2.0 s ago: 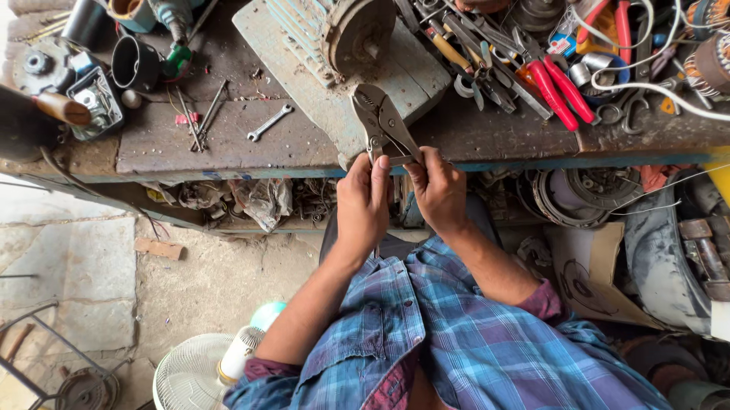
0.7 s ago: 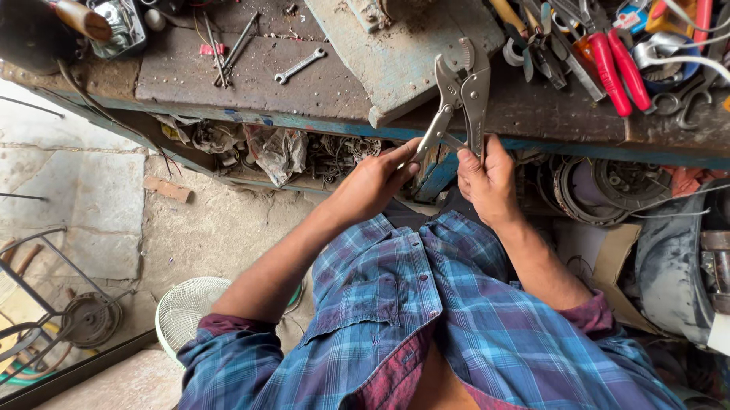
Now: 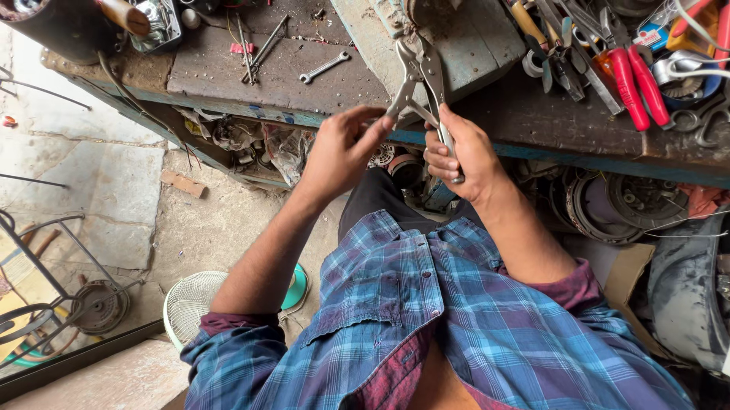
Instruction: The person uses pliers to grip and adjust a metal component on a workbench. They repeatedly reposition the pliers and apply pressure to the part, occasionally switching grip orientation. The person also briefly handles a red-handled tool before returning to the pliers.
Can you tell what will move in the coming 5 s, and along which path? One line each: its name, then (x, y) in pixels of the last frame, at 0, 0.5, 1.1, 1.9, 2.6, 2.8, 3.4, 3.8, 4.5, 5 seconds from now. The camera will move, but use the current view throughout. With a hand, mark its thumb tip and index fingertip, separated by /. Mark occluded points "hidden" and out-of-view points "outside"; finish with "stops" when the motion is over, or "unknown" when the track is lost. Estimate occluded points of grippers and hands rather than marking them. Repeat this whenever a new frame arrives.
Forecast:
silver locking pliers: (423, 97) (427, 89) (425, 85) (434, 91) (437, 89) (438, 102) (436, 129) (444, 129) (470, 74) (467, 63)
left hand: (390, 120)/(385, 113) (421, 128)/(405, 95) (438, 138)/(407, 84) (434, 133)/(431, 104) (427, 156)/(421, 127) (410, 145)/(395, 118) (434, 158)/(447, 159) (442, 162)/(448, 173) (478, 107)/(497, 126) (475, 114)/(499, 132)
right hand: (447, 106)/(430, 126) (451, 99)/(430, 121) (447, 93)/(426, 115) (482, 88)/(416, 84) (453, 99)/(418, 92) (442, 114)/(416, 110) (438, 169)/(434, 155) (448, 171)/(448, 163) (462, 100)/(482, 92) (461, 94)/(488, 89)

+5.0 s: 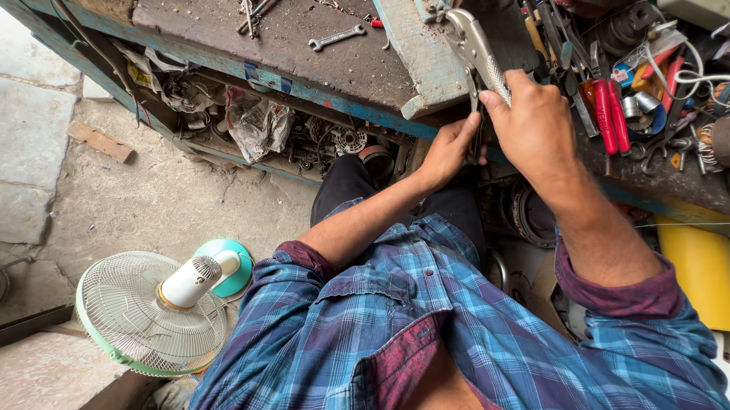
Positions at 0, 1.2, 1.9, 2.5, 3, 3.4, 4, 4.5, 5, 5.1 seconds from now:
silver locking pliers: (481, 66) (470, 66) (475, 72) (494, 76) (476, 70) (476, 64) (471, 65) (483, 89) (494, 90) (491, 91)
left hand: (477, 116)/(491, 137) (500, 117)/(514, 118) (495, 114)/(509, 116) (491, 112)/(498, 127) (486, 104)/(500, 112) (484, 100)/(502, 108) (464, 78)/(511, 85) (471, 77)/(507, 92) (480, 81)/(504, 92) (478, 80)/(504, 90)
right hand: (482, 93)/(503, 93) (469, 97)/(502, 82) (477, 104)/(494, 85) (494, 110)/(496, 108) (469, 99)/(491, 83) (465, 96)/(495, 78) (480, 87)/(497, 77) (482, 112)/(510, 87) (495, 120)/(511, 104) (493, 120)/(510, 104)

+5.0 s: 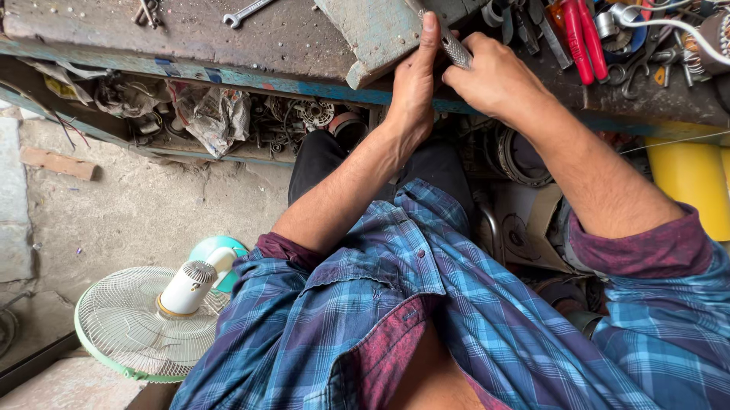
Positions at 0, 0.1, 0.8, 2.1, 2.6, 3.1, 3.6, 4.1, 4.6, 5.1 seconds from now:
silver locking pliers: (445, 40) (442, 42) (439, 34) (431, 34) (422, 33) (429, 29) (415, 13) (416, 17) (422, 27) (412, 23)
left hand: (426, 33)/(457, 40) (424, 32)/(457, 38) (423, 31)/(459, 34) (484, 115)/(486, 118) (487, 115)/(493, 113) (463, 103)/(482, 95) (449, 29)/(476, 29) (454, 26)/(472, 34) (464, 119)/(474, 114) (480, 115)/(487, 108)
right hand: (452, 75)/(467, 52) (449, 74)/(466, 53) (446, 73)/(457, 48) (446, 63)/(453, 46) (440, 68)/(454, 56) (443, 68)/(457, 51) (441, 60)/(445, 59) (441, 51)/(446, 56) (439, 59)/(452, 51) (435, 62)/(448, 59)

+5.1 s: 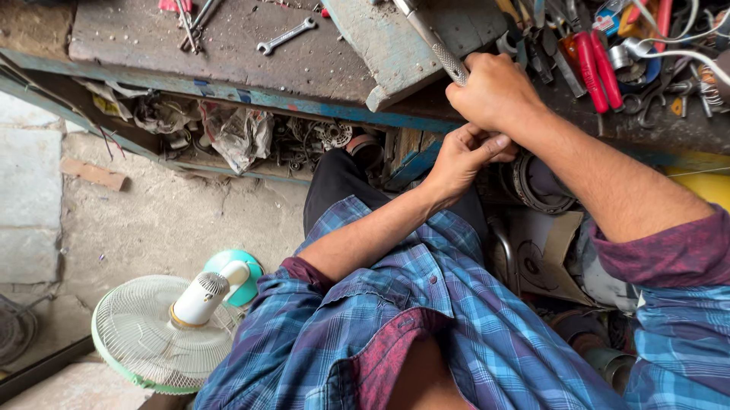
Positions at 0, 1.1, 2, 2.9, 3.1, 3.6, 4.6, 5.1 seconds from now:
left hand: (503, 138)/(510, 132) (450, 95)/(476, 90) (475, 73)/(480, 90) (509, 135)/(509, 139) (510, 138)/(515, 140) (503, 137)/(516, 138) (477, 71)/(488, 75) (472, 70)/(484, 77)

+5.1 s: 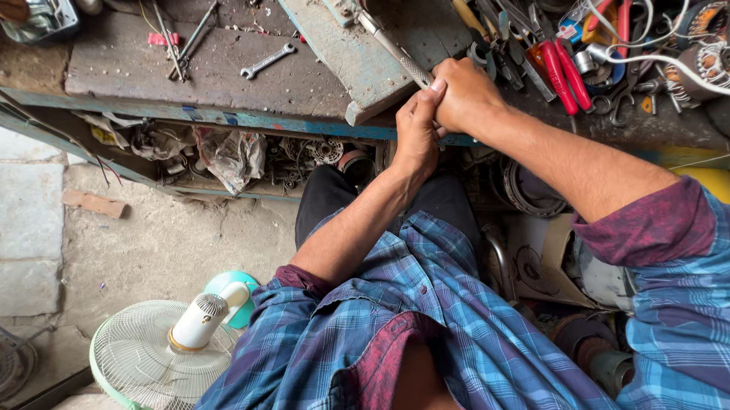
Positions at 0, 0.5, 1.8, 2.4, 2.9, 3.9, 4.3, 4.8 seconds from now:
silver locking pliers: (406, 63) (409, 59) (412, 51) (411, 55) (413, 53) (405, 85) (404, 67) (388, 60)
left hand: (435, 84)/(449, 89) (441, 83)/(449, 97) (434, 66)/(452, 87) (442, 59)/(458, 83) (441, 58)/(465, 66) (381, 62)/(427, 83) (448, 95)/(430, 92) (460, 103)/(416, 108)
right hand: (432, 99)/(441, 95) (435, 101)/(444, 94) (436, 95)/(442, 93) (448, 88)/(455, 88) (445, 76)/(456, 75) (425, 118)/(425, 120) (431, 115)/(427, 116) (424, 136)/(433, 135)

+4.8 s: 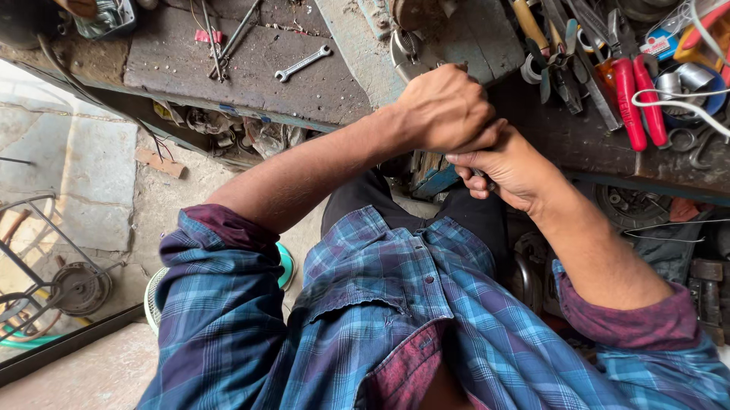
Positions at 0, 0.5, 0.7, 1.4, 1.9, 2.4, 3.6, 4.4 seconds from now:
silver locking pliers: (422, 68) (420, 66) (420, 63) (429, 112) (426, 116) (428, 111) (432, 96) (422, 106)
left hand: (500, 125)/(449, 124) (496, 127)/(464, 119) (496, 125)/(471, 119) (459, 178)/(465, 156) (465, 177)/(493, 158) (448, 184)/(458, 175) (469, 190)/(500, 148) (467, 181)/(476, 177)
right hand: (452, 157)/(463, 156) (448, 158)/(461, 158) (451, 166)/(470, 148) (449, 182)/(479, 182) (444, 190)/(459, 176) (443, 191)/(466, 181) (457, 169)/(475, 175) (442, 169)/(465, 168)

